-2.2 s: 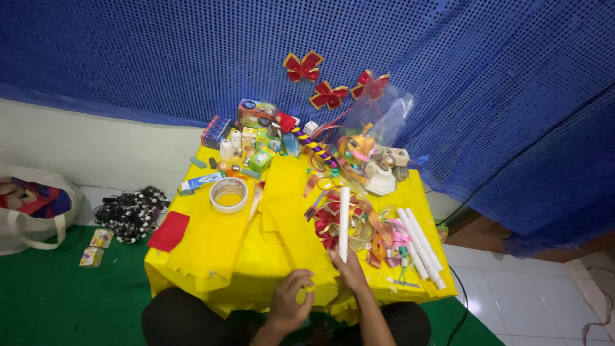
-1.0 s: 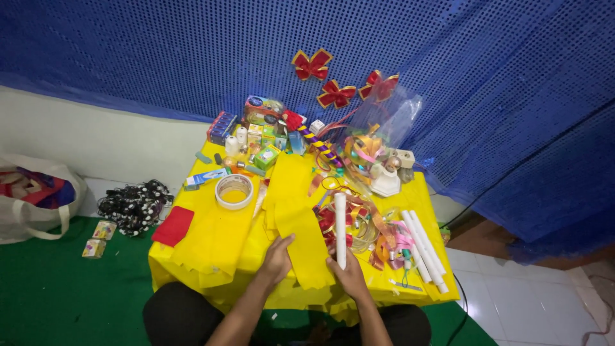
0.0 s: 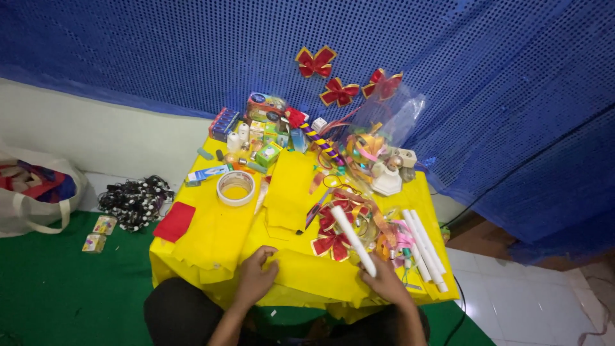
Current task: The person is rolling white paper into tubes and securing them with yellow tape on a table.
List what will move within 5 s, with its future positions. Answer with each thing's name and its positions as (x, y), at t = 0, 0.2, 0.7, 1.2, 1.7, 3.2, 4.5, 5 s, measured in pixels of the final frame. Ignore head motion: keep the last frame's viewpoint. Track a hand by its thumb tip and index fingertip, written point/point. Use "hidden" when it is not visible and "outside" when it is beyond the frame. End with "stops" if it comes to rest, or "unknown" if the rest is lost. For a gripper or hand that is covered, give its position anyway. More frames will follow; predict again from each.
white paper tube: (354, 240) (336, 237) (340, 227) (339, 209) (371, 194) (313, 255) stops
yellow fabric strip: (317, 275) (309, 273) (306, 267) (311, 257) (315, 260) (309, 270) stops
bunch of red and gold bows: (338, 226) (338, 226) (334, 220) (341, 210) (346, 201) stops
left hand: (276, 261)/(278, 256) (268, 261)/(268, 250) (268, 259)/(266, 249) (275, 246)/(275, 236) (275, 246)/(274, 236) (279, 248)/(276, 232) (279, 277)/(284, 265) (271, 284)/(282, 266)
right hand: (360, 272)/(359, 260) (345, 267)/(342, 258) (340, 255)/(338, 247) (342, 238)/(340, 233) (357, 221)/(359, 224) (327, 266)/(331, 260) (348, 273)/(346, 261) (346, 279)/(348, 274)

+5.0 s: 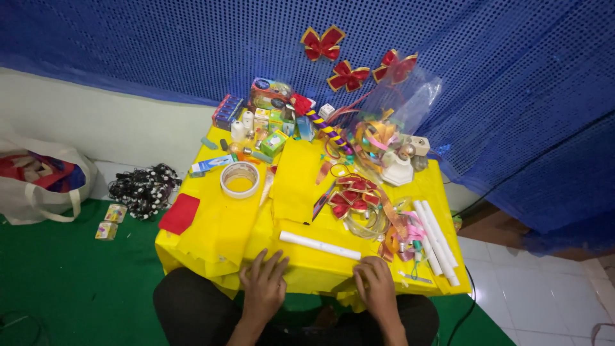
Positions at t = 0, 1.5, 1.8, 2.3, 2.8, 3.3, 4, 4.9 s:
white paper tube: (320, 246) (332, 250) (330, 248) stops
left hand: (277, 277)/(288, 259) (313, 251)/(317, 242) (315, 248)/(317, 237) stops
right hand: (353, 273)/(356, 268) (343, 261)/(349, 242) (338, 255)/(341, 241) (331, 253)/(335, 245) (331, 255)/(335, 236) (326, 255)/(327, 241) (326, 254)/(330, 245) (331, 252)/(329, 241)

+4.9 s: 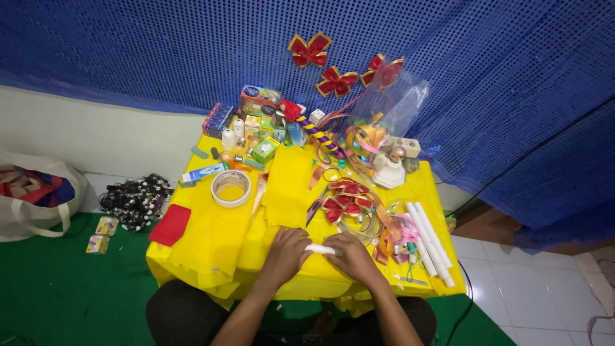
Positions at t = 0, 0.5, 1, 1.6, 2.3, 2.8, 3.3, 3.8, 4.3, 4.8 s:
left hand: (311, 251)/(311, 243) (310, 250)/(309, 243) (312, 249)/(315, 246) (310, 250)/(315, 241) (312, 251)/(317, 244) (312, 253)/(316, 251) (306, 253)/(315, 246) (307, 251)/(316, 246) (307, 250)/(314, 244) (282, 247)/(283, 236)
right hand: (324, 256)/(322, 245) (325, 254)/(322, 244) (327, 255)/(320, 245) (323, 255)/(320, 244) (327, 258)/(323, 249) (330, 260)/(326, 250) (331, 258)/(330, 248) (340, 259)/(340, 248) stops

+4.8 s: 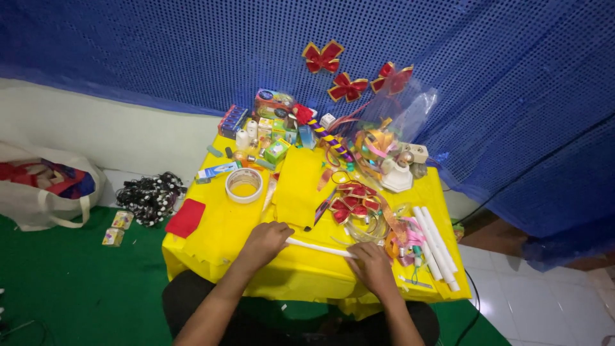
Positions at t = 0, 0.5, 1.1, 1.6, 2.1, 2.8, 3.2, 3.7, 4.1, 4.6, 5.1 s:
white paper tube: (319, 248) (306, 245) (333, 238) (323, 226) (321, 225) (316, 227) (308, 232) hidden hidden hidden hidden
yellow fabric strip: (316, 263) (304, 259) (322, 254) (316, 240) (315, 240) (311, 237) (305, 240) (305, 236) (302, 235) (303, 232) (308, 233)
left hand: (290, 244)/(291, 233) (290, 242)/(290, 233) (287, 260)/(285, 232) (308, 237)/(322, 237) (306, 236)/(317, 230) (305, 239)/(307, 240) (303, 238)/(314, 221) (298, 238)/(305, 221) (297, 236)/(304, 222) (309, 226)/(319, 217) (307, 221)/(317, 214)
right hand: (346, 259)/(347, 249) (323, 254)/(319, 240) (348, 255)/(348, 238) (334, 245)/(336, 231) (332, 245)/(334, 230) (328, 248)/(333, 240) (331, 256)/(325, 246) (325, 271)/(318, 257) (325, 275)/(315, 258) (321, 277)/(312, 265) (328, 260)/(329, 241)

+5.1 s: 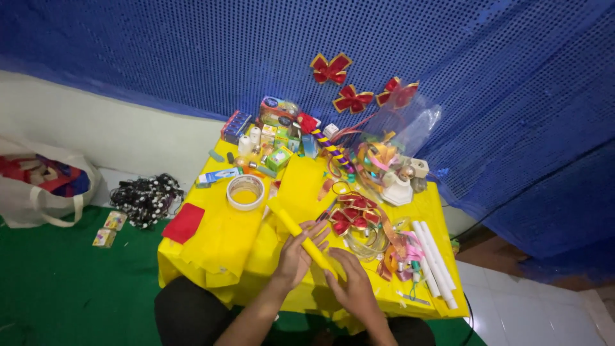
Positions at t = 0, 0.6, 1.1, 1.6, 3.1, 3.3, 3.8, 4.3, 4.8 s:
yellow fabric strip: (307, 243) (301, 245) (302, 256) (316, 257) (319, 253) (318, 254) (319, 253) (311, 253) (311, 253)
left hand: (306, 231)/(316, 224) (306, 236)/(312, 232) (303, 280)/(308, 273) (297, 258)/(309, 249) (297, 251)/(306, 249) (300, 252)/(306, 249) (300, 253)/(307, 247) (304, 249)/(306, 241) (302, 252)/(299, 232)
right hand: (326, 272)/(328, 253) (309, 267)/(308, 252) (323, 266)/(317, 257) (327, 262)/(323, 251) unknown

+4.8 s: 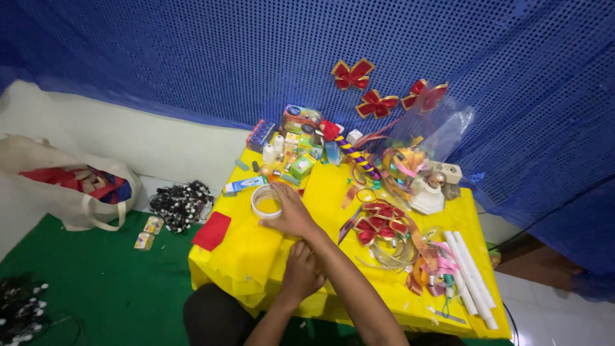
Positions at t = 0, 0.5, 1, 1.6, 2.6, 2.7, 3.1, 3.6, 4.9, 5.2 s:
white tape roll: (267, 201) (230, 233) stops
thin translucent tape roll: hidden (266, 200) (266, 201) (297, 203) (258, 206) stops
yellow tape roll: hidden hidden hidden (313, 188) (353, 174) (357, 171) (374, 162) (384, 163) (386, 175) (381, 176)
left hand: (327, 264)/(324, 244) (326, 261)/(325, 247) (328, 260)/(324, 242) (314, 224)/(302, 212) (258, 200)/(244, 190) (258, 202)/(240, 189) (341, 173)/(334, 156) (393, 184)/(390, 141) (384, 176)/(386, 158) (370, 171)/(377, 162)
right hand: (261, 224)/(271, 183) (228, 255)/(230, 211) (266, 220)/(261, 208) (323, 194)/(320, 191) (370, 184)/(365, 178) (373, 183)/(369, 175) (385, 179)/(384, 174) (400, 176)/(397, 159) (391, 185)/(392, 169) (390, 189)/(391, 168)

